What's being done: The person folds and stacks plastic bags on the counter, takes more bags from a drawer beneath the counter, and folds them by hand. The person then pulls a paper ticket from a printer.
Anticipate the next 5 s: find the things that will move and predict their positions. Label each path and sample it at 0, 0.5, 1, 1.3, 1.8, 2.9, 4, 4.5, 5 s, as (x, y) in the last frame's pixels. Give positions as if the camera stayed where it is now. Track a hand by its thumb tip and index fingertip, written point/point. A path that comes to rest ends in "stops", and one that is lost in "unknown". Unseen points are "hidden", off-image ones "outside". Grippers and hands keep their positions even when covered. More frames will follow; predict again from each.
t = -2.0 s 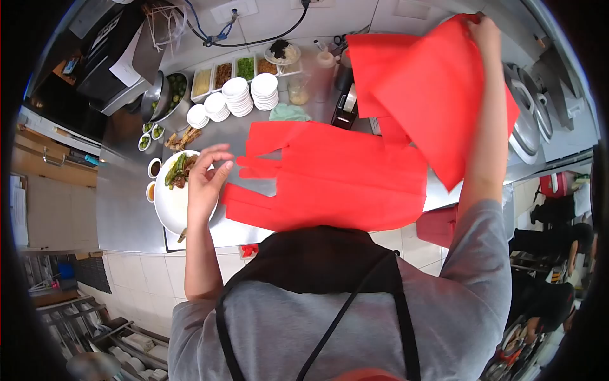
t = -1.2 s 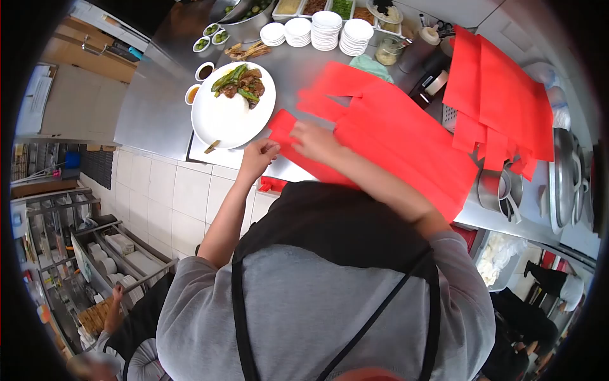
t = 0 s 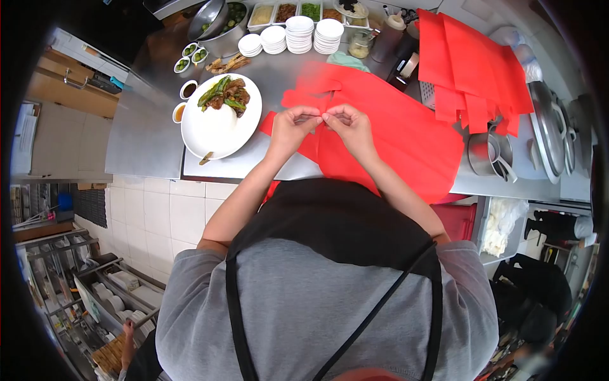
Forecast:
red bag with handles: (392, 133) (389, 133) (392, 131) (396, 72) (357, 101) (470, 66) (471, 56) stops
red bag with handles: hidden hidden hidden (322, 151) (322, 151) (322, 151) (380, 130) stops
left hand: (320, 119)/(320, 115) (286, 114)/(288, 115) (304, 93)/(308, 91) (325, 107)/(314, 87) (291, 58)/(256, 25) (294, 89)/(294, 88) (273, 140)/(268, 135) (304, 127)/(306, 119) (307, 126)/(304, 122)
right hand: (327, 116)/(326, 115) (357, 108)/(357, 107) (357, 128)/(364, 110) (471, 51)/(449, 38) (445, 62)/(442, 53) (503, 46)/(518, 42) (298, 139)/(297, 132) (326, 137)/(329, 128) (327, 136)/(329, 127)

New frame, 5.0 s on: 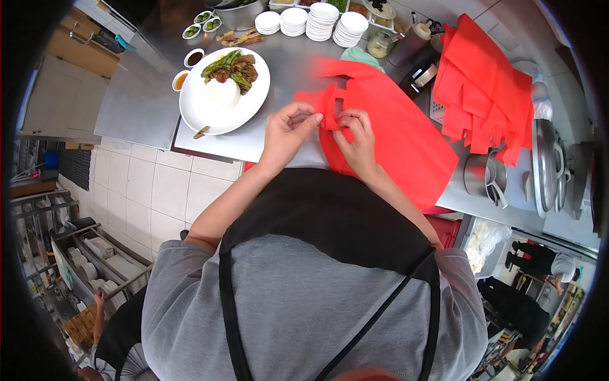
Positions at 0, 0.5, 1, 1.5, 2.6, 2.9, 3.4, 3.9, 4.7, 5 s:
red bag with handles: (395, 136) (395, 135) (384, 140) (371, 117) (503, 90) (488, 82) stops
left hand: (319, 117)/(317, 112) (318, 119)/(315, 115) (336, 148)/(336, 135) (310, 84)/(296, 60) (471, 26)/(465, 5) (384, 101)/(375, 78) (276, 296)/(255, 297) (251, 340)/(239, 346) (263, 274)/(254, 272) (262, 263)/(256, 262)
right hand: (336, 130)/(340, 122) (335, 130)/(339, 122) (384, 98)/(396, 83) (435, 89)/(444, 87) (528, 62)/(537, 53) (487, 64)/(493, 54) (280, 271)/(265, 262) (245, 265)/(239, 258) (284, 160)/(282, 152) (273, 186)/(272, 177)

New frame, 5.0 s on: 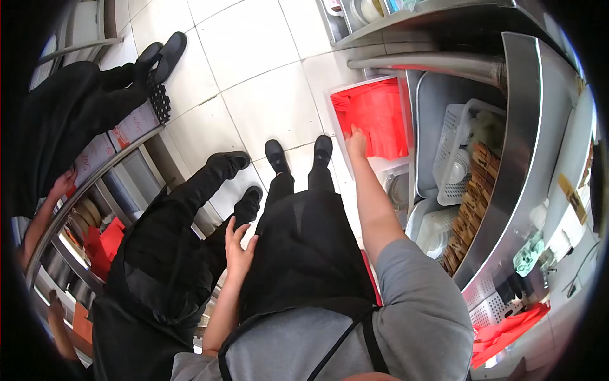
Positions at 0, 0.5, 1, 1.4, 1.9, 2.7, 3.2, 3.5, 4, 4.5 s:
bundle of red bags: (373, 119) (372, 119) (373, 121) (372, 121) (351, 127) hidden hidden (480, 346) (489, 351) (494, 341)
left hand: (255, 238)/(247, 226) (269, 215)/(264, 206) (370, 144)/(356, 146) (378, 141)/(364, 127) (362, 175)/(344, 152) unknown
right hand: (347, 136)/(356, 125) (354, 148)/(368, 124) (389, 149)/(399, 133) (383, 146)/(381, 135) (385, 128)/(390, 126) (421, 319)/(377, 321) outside (449, 342)/(457, 330) (479, 341)/(492, 342) (475, 333)/(488, 330)

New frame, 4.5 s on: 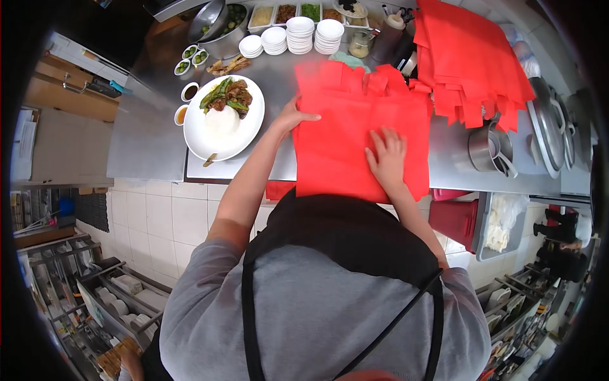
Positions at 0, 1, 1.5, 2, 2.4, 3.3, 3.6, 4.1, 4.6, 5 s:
left hand: (321, 116)/(310, 96) (314, 122)/(302, 108) (320, 92)/(323, 87) (316, 92)/(320, 85) (316, 87)/(320, 79) (318, 82)/(319, 77) (320, 85)/(322, 80) (322, 85)/(323, 81) (321, 83)/(321, 81) (308, 77)/(309, 76)
right hand: (367, 152)/(374, 132) (392, 158)/(421, 142) (345, 104)/(355, 86) (338, 99)/(340, 92) (332, 91)/(339, 92) (330, 82)/(331, 84) (330, 82)/(329, 80) (331, 81)/(331, 80) (329, 84)/(332, 82) (335, 94)/(339, 92)

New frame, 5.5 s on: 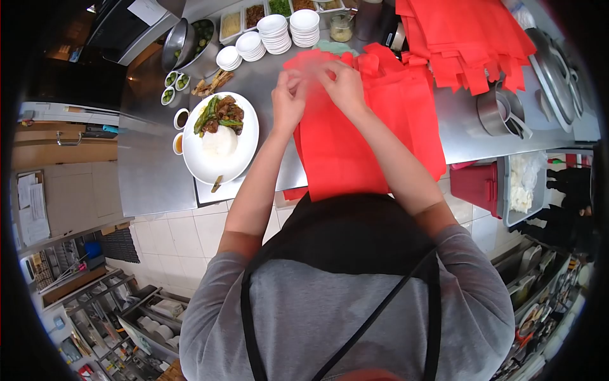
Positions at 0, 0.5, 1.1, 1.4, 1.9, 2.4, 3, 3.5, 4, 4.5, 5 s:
left hand: (304, 81)/(305, 76) (309, 82)/(309, 76) (294, 78)/(297, 77) (293, 76)/(294, 76) (304, 79)/(303, 74) (302, 76)/(302, 73) (281, 82)/(297, 87) (315, 137)/(315, 113) (329, 141)/(315, 117) (328, 147)/(313, 127) (338, 158)/(328, 122)
right hand: (315, 73)/(321, 72) (318, 74)/(321, 74) (328, 78)/(331, 78) (328, 88)/(335, 87) (318, 76)/(326, 78) (323, 81)/(328, 83) (403, 83)/(417, 70) (410, 102)/(419, 89) (378, 163)/(376, 130) (420, 117)/(426, 99) (383, 126)/(385, 114)

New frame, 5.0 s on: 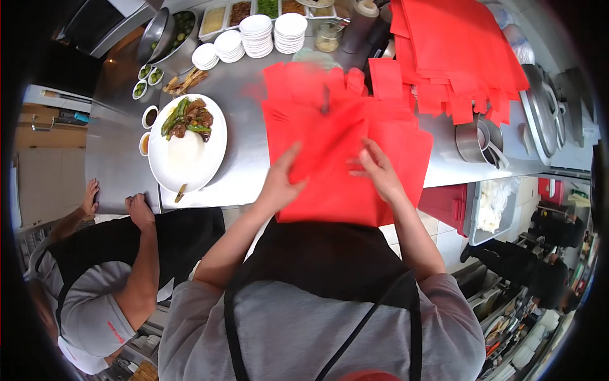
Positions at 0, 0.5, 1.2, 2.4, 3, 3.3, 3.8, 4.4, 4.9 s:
bundle of red bags: (341, 148) (340, 153) (326, 147) (324, 156) (326, 160) (333, 158) (328, 145) (321, 140) (333, 140)
left hand: (308, 181)/(301, 142) (320, 213)/(345, 196) (274, 157)/(274, 144) (288, 171)/(279, 140) (285, 197)/(309, 172) (287, 196)/(308, 173) (283, 136)/(275, 123) (270, 160)/(272, 150) (305, 174)/(305, 166)
right hand: (358, 153)/(362, 138) (387, 152)/(384, 148) (363, 119)/(353, 125) (308, 166)/(312, 154) (330, 208)/(329, 199) (328, 211)/(326, 207) (293, 154)/(327, 126) (297, 128)/(338, 97) (312, 139)/(344, 103)

